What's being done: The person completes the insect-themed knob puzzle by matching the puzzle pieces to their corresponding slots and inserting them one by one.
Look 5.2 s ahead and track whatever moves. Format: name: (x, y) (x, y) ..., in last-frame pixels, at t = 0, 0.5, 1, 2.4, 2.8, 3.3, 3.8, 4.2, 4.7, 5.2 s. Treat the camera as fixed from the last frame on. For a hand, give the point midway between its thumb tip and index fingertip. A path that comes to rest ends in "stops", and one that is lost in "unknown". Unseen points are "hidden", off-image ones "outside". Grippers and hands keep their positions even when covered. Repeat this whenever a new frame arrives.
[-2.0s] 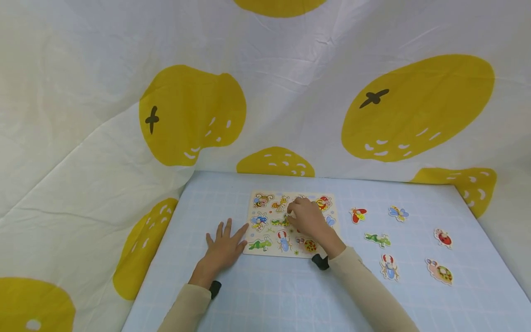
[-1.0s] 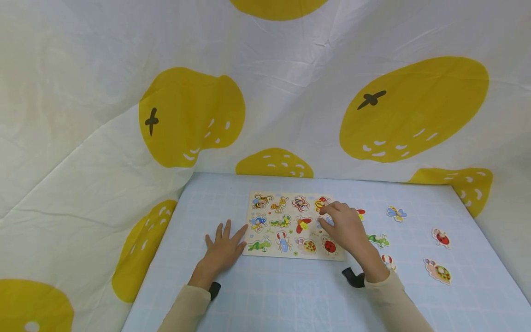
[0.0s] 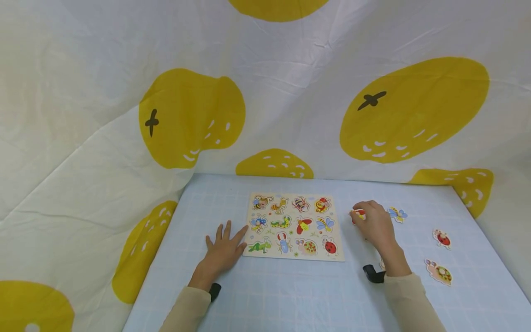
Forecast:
red and yellow firefly puzzle piece: (358, 215) (358, 215) (357, 216) (354, 216) (350, 215) (335, 217) (321, 219) (309, 220) (303, 222) (302, 224)
right hand: (354, 213) (361, 212) (360, 216) (358, 216) (353, 216) (337, 217) (322, 217) (310, 218) (304, 221) (303, 224)

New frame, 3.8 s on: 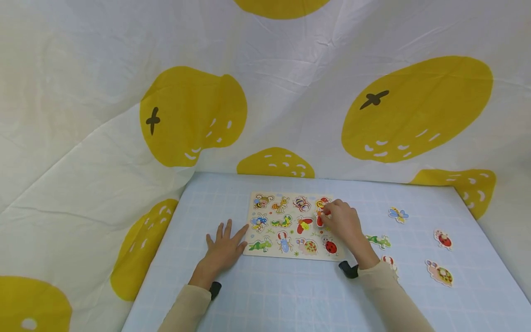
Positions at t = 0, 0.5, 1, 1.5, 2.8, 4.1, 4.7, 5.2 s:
red and yellow firefly puzzle piece: (322, 219) (310, 220) (303, 222) stops
right hand: (323, 217) (311, 218) (305, 220) (304, 223) (303, 226) (312, 219) (328, 219) (346, 219)

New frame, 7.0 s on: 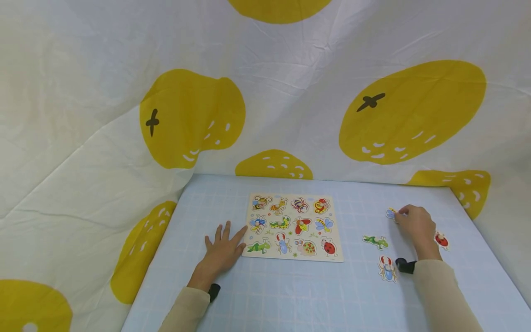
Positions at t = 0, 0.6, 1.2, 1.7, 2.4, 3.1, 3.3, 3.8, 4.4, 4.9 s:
blue-winged dragonfly puzzle piece: (395, 215) (394, 214) (394, 214) (389, 212) (375, 213) (356, 214) (352, 215) (341, 217) (330, 220) (324, 223)
right hand: (402, 218) (403, 220) (404, 221) (398, 218) (383, 217) (364, 218) (359, 219) (348, 221) (337, 224) (329, 226)

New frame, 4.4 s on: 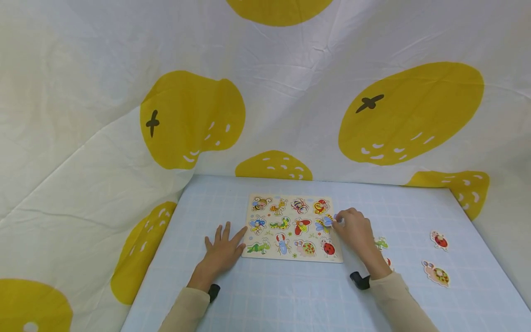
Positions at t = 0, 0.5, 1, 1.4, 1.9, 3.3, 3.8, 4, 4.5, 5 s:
right hand: (336, 224) (328, 226) (327, 229) (327, 229) (326, 229) (330, 226) (333, 226) (336, 225) (347, 228) (361, 232)

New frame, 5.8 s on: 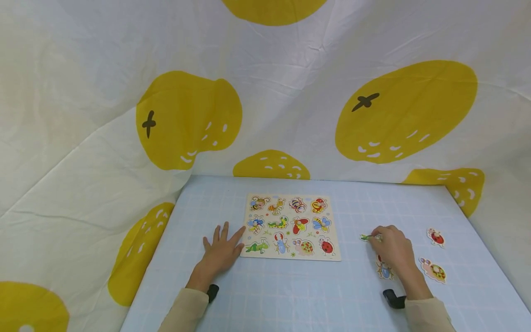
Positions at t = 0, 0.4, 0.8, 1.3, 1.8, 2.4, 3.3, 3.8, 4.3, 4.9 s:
green grasshopper puzzle piece: (372, 239) (372, 239) (371, 239) (372, 239) (370, 239) (363, 237) (332, 235) (315, 235) (296, 235) (277, 238)
right hand: (373, 241) (376, 242) (377, 242) (377, 243) (376, 243) (367, 240) (337, 237) (317, 237) (298, 237) (279, 240)

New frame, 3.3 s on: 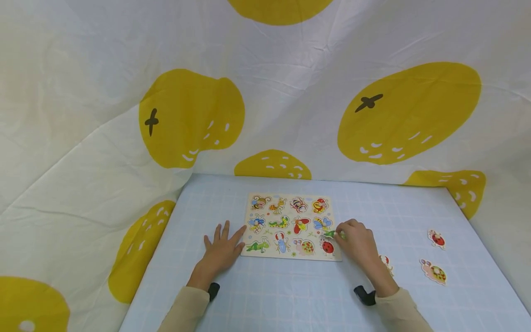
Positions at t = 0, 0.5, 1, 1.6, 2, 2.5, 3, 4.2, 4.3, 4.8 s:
green grasshopper puzzle piece: (334, 235) (316, 235) (297, 235) (278, 238) (267, 242) (258, 246) stops
right hand: (338, 237) (318, 237) (299, 237) (280, 240) (269, 243) (259, 245) (256, 245) stops

